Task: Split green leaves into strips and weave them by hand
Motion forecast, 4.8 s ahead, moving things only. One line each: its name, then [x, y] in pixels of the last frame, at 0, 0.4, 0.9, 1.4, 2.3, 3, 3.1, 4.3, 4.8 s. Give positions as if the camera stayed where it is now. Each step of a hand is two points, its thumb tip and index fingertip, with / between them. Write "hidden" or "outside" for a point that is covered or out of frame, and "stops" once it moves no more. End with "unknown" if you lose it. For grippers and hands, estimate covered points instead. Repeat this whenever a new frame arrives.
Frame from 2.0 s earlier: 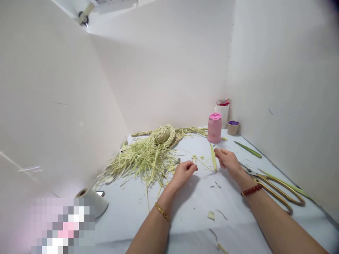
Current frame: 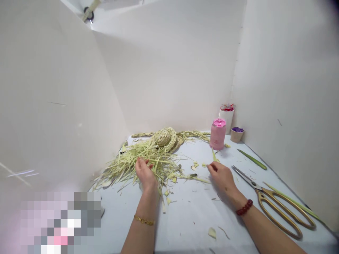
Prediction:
wide pale green leaf: [215, 155] [211, 161] [185, 166] [194, 172] [197, 174] [199, 174] [200, 175] [196, 171] [203, 169]
left hand: [142, 158]/[142, 159] [153, 157]/[153, 159] [193, 171]/[191, 174] [195, 175]/[192, 176] [197, 178]/[192, 181] [199, 180]/[194, 180] [199, 181]/[194, 181] [194, 177]/[191, 177] [188, 173]/[187, 170]
right hand: [208, 167]/[210, 172] [211, 163]/[213, 169] [194, 177]/[198, 179] [194, 176]/[199, 184] [194, 178]/[195, 182] [196, 178]/[196, 177] [196, 178]/[196, 177] [191, 176]/[195, 180] [201, 175]/[203, 178]

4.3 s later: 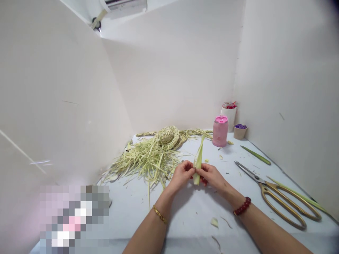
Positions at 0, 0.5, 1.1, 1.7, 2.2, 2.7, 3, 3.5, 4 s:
wide pale green leaf: [198, 164] [205, 163] [198, 164] [198, 163] [199, 163] [202, 163] [208, 171] [197, 161] [202, 161]
bunch of thin leaf strips: hidden [185, 170] [188, 169] [190, 168] [191, 167] [192, 168] [197, 170] [188, 163] [191, 164]
left hand: [197, 170]/[194, 170] [190, 164]/[189, 162] [198, 167]/[193, 171] [198, 167]/[195, 172] [197, 165]/[194, 172] [202, 172]/[198, 174] [204, 179]/[199, 180] [196, 167]/[193, 169] [200, 166]/[195, 169]
right hand: [194, 169]/[197, 173] [203, 169]/[205, 172] [197, 171]/[197, 174] [196, 170]/[197, 172] [196, 168]/[195, 171] [200, 170]/[199, 170] [210, 161]/[212, 160] [204, 161]/[205, 164] [200, 168]/[201, 174]

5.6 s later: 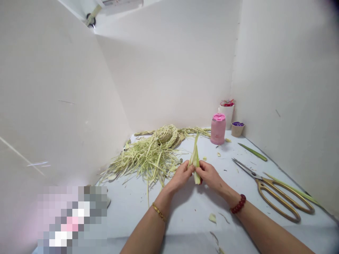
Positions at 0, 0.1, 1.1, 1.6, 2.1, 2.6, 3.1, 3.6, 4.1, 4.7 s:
wide pale green leaf: [196, 161] [196, 162] [201, 164] [201, 166] [203, 168] [204, 169] [208, 170] [197, 159] [201, 160] [198, 161]
bunch of thin leaf strips: [191, 161] [191, 161] [192, 163] [194, 163] [195, 165] [196, 164] [197, 169] [189, 163] stops
left hand: [197, 165]/[195, 169] [197, 165]/[195, 169] [198, 172]/[196, 172] [198, 172]/[195, 172] [200, 174]/[196, 175] [201, 174]/[197, 175] [202, 179]/[198, 179] [195, 168]/[192, 170] [196, 165]/[191, 167] [199, 166]/[193, 168]
right hand: [195, 168]/[196, 170] [195, 168]/[194, 170] [198, 168]/[198, 167] [201, 161]/[201, 160] [200, 164]/[201, 164] [203, 162]/[201, 160] [216, 152]/[218, 153] [217, 150]/[217, 153] [198, 165]/[201, 169] [196, 168]/[199, 173]

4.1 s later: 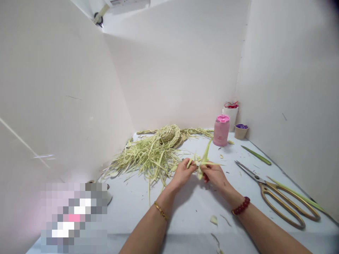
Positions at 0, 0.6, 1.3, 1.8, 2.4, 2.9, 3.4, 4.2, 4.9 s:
wide pale green leaf: [204, 160] [201, 161] [199, 162] [203, 160] [209, 168] [211, 167] [223, 174] [227, 170] [227, 170]
bunch of thin leaf strips: [191, 162] [191, 162] [193, 162] [194, 164] [197, 167] [197, 167] [183, 158] [199, 163] [205, 164]
left hand: [198, 165]/[193, 168] [201, 167]/[195, 169] [201, 166]/[198, 170] [199, 170]/[196, 170] [203, 175]/[199, 176] [205, 175]/[198, 177] [188, 157]/[185, 160] [206, 172]/[200, 175] [202, 167]/[200, 175]
right hand: [200, 166]/[203, 170] [199, 168]/[201, 174] [198, 169]/[200, 175] [199, 168]/[197, 167] [210, 160]/[211, 160] [220, 155]/[222, 157] [220, 155]/[222, 157] [200, 161]/[194, 166] [205, 158]/[204, 163]

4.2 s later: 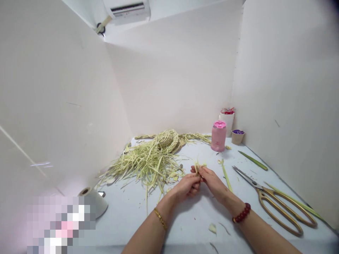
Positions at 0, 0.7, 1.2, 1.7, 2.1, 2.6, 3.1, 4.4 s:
bunch of thin leaf strips: [197, 169] [203, 170] [203, 173] [203, 182] [194, 173] [196, 179] [197, 177] [190, 176]
left hand: [204, 178]/[199, 181] [200, 173]/[198, 182] [200, 183]/[198, 184] [204, 178]/[203, 189] [192, 165]/[196, 167] [192, 167]/[190, 169] [193, 168]/[193, 172] [189, 166]/[187, 170]
right hand: [197, 167]/[193, 172] [203, 164]/[202, 169] [200, 165]/[201, 170] [198, 169]/[200, 174] [194, 174]/[197, 182] [192, 178]/[197, 188] [195, 173]/[198, 183] [199, 172]/[199, 177]

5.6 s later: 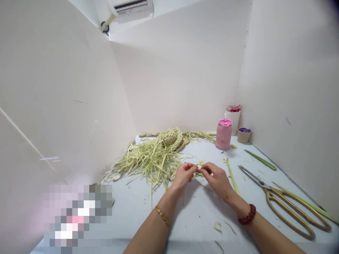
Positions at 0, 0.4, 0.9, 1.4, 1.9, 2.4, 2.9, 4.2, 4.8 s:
bunch of thin leaf strips: [198, 171] [202, 173] [204, 172] [205, 173] [200, 175] [199, 175] [200, 175] [198, 173] [200, 176]
left hand: [199, 167]/[196, 170] [202, 171]/[202, 172] [201, 171]/[204, 174] [204, 171]/[204, 172] [202, 170]/[197, 169] [202, 170]/[200, 173] [202, 170]/[198, 173] [200, 170]/[195, 168] [199, 173]/[201, 173]
right hand: [202, 169]/[202, 174] [207, 165]/[204, 166] [203, 169]/[207, 175] [203, 168]/[208, 172] [203, 168]/[206, 171] [202, 168]/[203, 171] [203, 168]/[200, 169] [199, 171]/[201, 175] [203, 175]/[204, 179]

